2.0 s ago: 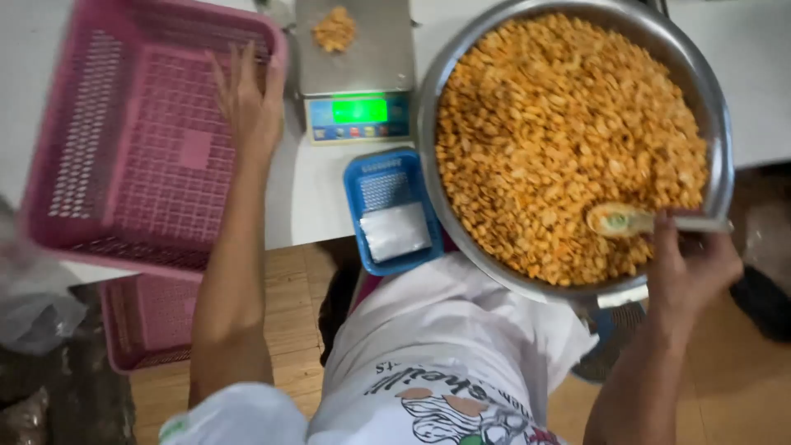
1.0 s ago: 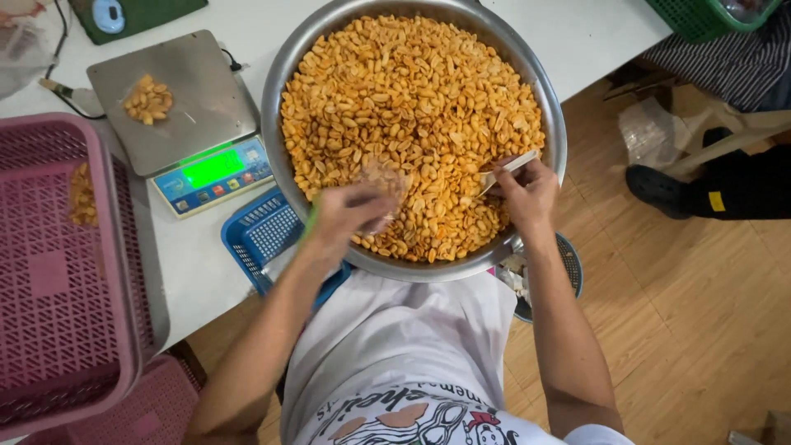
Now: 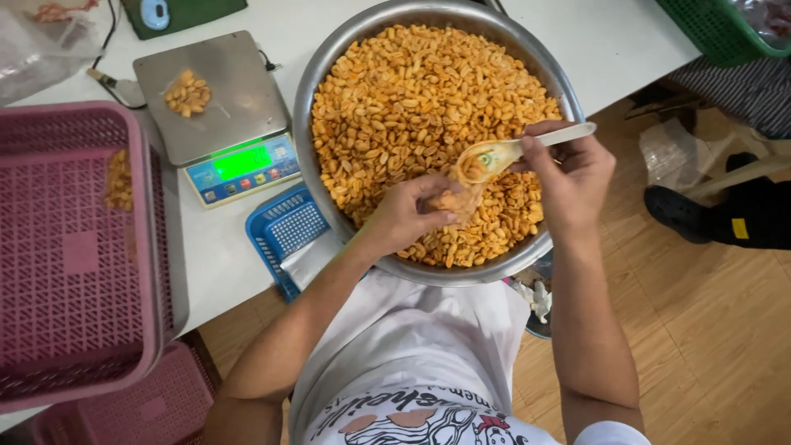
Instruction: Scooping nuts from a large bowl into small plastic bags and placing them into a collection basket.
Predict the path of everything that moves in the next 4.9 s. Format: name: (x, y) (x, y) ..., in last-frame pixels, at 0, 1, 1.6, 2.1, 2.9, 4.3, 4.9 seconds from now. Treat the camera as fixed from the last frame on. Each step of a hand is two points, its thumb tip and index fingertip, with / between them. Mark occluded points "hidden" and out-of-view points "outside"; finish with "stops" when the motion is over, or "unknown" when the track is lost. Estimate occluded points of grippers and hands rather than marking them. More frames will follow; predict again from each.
white plastic spoon: (513, 151) (510, 175) (526, 192) (522, 195) (520, 194) (495, 150) (575, 171)
small clear bag of nuts: (187, 94) (188, 115) (407, 197) (432, 215) (439, 235) (117, 232) (114, 223)
small clear bag of nuts: (455, 201) (247, 94) stops
left hand: (459, 216)/(459, 188) (170, 107)/(171, 102) (412, 209)/(406, 181) (425, 206)/(423, 203) (423, 212)/(424, 217) (73, 244)/(79, 230) (62, 230)/(63, 221)
right hand: (521, 140)/(532, 130) (518, 166)/(525, 158) (536, 179)/(541, 175) (535, 183)/(539, 177) (531, 184)/(536, 181) (510, 142)/(511, 141) (590, 161)/(597, 158)

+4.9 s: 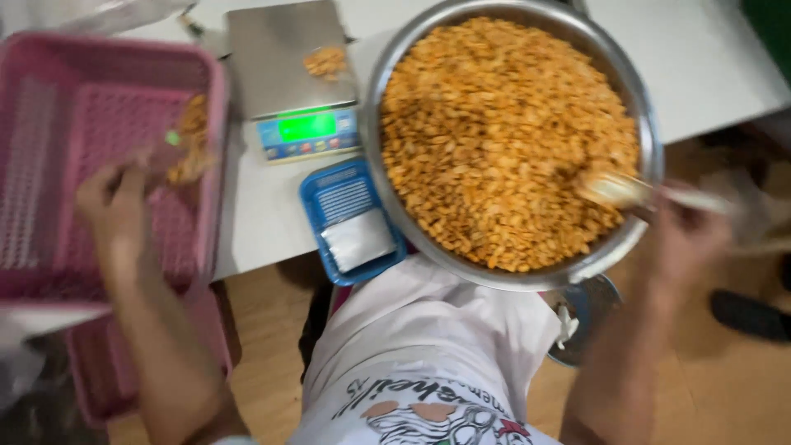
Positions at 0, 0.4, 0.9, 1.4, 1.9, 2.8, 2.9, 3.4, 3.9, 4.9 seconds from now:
white plastic spoon: (643, 194) (699, 305) (631, 194) (582, 188) (587, 166) (614, 177) (607, 187) (572, 184) (573, 185) (599, 193)
small clear bag of nuts: (325, 63) (325, 63) (325, 63) (325, 63) (325, 63) (325, 63) (326, 64) (328, 67) (454, 188) hidden
small clear bag of nuts: hidden hidden hidden (356, 172) (491, 198) (416, 112) (337, 56) (277, 54) stops
left hand: (144, 160)/(145, 152) (167, 159)/(174, 170) (364, 229)/(354, 214) (371, 191)/(373, 172) (501, 215)/(496, 207) (419, 110)/(432, 118) (343, 53)/(348, 39) (320, 59)/(314, 55) (470, 222)/(471, 167) (384, 191)/(392, 194)
right hand: (661, 187)/(670, 185) (655, 201)/(674, 196) (640, 186)/(649, 178) (574, 184)/(577, 176) (594, 155)/(602, 146) (635, 166)/(640, 163) (624, 176)/(628, 176) (586, 177)/(587, 171) (586, 176)/(592, 170) (619, 184)/(626, 183)

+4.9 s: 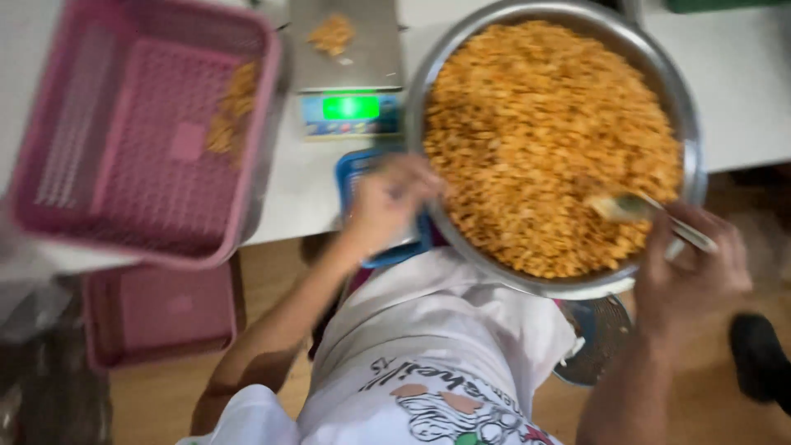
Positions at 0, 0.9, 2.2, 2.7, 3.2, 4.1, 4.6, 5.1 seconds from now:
white plastic spoon: (645, 213) (659, 223) (648, 185) (647, 212) (621, 207) (623, 206) (635, 220) (662, 210)
small clear bag of nuts: (331, 35) (331, 35) (331, 35) (331, 35) (330, 37) (528, 229) (250, 103) (202, 162)
small clear bag of nuts: hidden (378, 205) (551, 216) (433, 37) (388, 40) stops
left hand: (428, 181)/(435, 185) (384, 201)/(382, 198) (556, 225)/(569, 200) (431, 36)/(434, 26) (324, 36)/(320, 33) (523, 250)/(548, 202) (255, 103)/(256, 103) (393, 214)/(383, 189)
right hand: (668, 206)/(676, 206) (650, 221)/(651, 236) (663, 175)/(673, 172) (666, 202)/(668, 202) (632, 201)/(629, 196) (635, 197)/(642, 199) (656, 215)/(662, 210) (680, 205)/(687, 202)

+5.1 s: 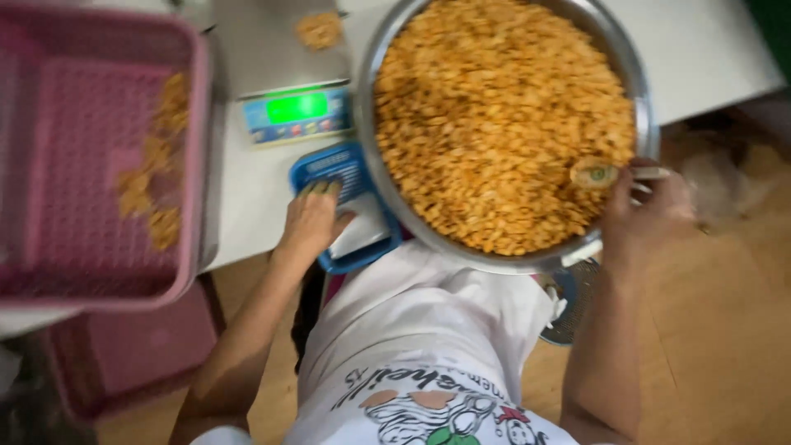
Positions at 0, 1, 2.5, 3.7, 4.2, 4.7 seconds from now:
white plastic spoon: (614, 176) (599, 147) (586, 180) (578, 184) (594, 166) (594, 156)
small clear bag of nuts: (319, 31) (319, 31) (307, 56) (147, 254) stops
small clear bag of nuts: hidden (498, 176) (266, 29) stops
small clear bag of nuts: hidden hidden hidden (329, 174) (481, 183) (518, 184)
left hand: (355, 214)/(341, 191) (499, 187)/(492, 183) (314, 46)/(312, 41) (321, 192)/(330, 181) (487, 192)/(481, 189) (518, 199)/(529, 177)
right hand: (630, 169)/(637, 165) (603, 134)/(611, 128) (600, 168)/(604, 165) (573, 182)/(573, 180) (606, 153)/(612, 149) (600, 157)/(602, 153)

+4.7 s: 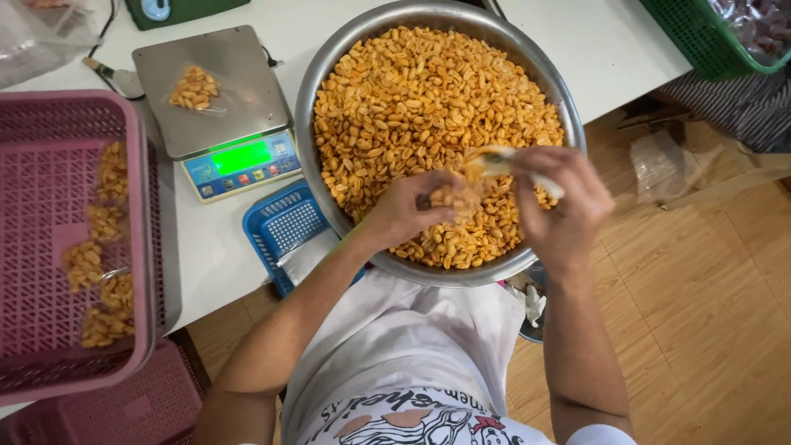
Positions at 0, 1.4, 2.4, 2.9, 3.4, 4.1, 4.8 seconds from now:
white plastic spoon: (509, 164) (502, 192) (532, 193) (544, 183) (527, 193) (492, 175) (523, 158)
small clear bag of nuts: (194, 89) (381, 201) (30, 119) (87, 159) stops
small clear bag of nuts: (455, 198) (244, 72) stops
small clear bag of nuts: hidden hidden hidden hidden (282, 203) (435, 218) (453, 203)
left hand: (454, 213)/(461, 190) (387, 190)/(392, 180) (28, 133)/(40, 115) (303, 238)/(292, 216) (277, 217)/(277, 205) (448, 210)/(442, 193) (453, 223)/(456, 190)
right hand: (515, 164)/(515, 161) (514, 182)/(513, 180) (548, 187)/(549, 177) (562, 177)/(560, 170) (514, 200)/(515, 201) (490, 167)/(490, 162) (532, 146)/(538, 144)

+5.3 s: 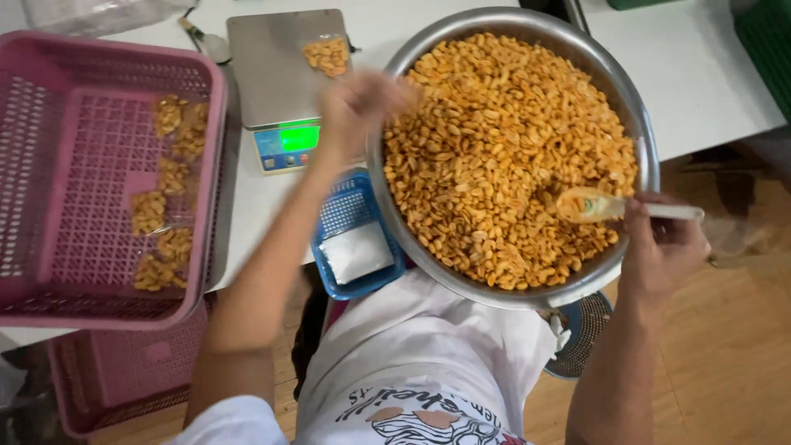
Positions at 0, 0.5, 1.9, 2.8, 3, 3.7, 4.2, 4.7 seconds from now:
white plastic spoon: (618, 209) (575, 221) (582, 224) (591, 204) (633, 192) (577, 220) (591, 227) (610, 229)
small clear bag of nuts: (398, 96) (258, 60) (285, 54) (285, 54) (285, 54) (278, 46) (130, 230) (136, 252)
small clear bag of nuts: hidden hidden (347, 193) (518, 214) (507, 213) (328, 43) stops
left hand: (370, 81)/(396, 90) (321, 65)/(317, 69) (357, 206)/(348, 189) (520, 228)/(528, 206) (507, 210)/(511, 203) (292, 69)/(282, 53) (117, 220)/(118, 239) (364, 233)/(350, 222)
right hand: (634, 198)/(641, 197) (588, 216)/(590, 212) (576, 222)/(578, 213) (589, 205)/(585, 200) (646, 192)/(649, 188) (591, 213)/(595, 209) (608, 220)/(611, 214) (626, 218)/(621, 231)

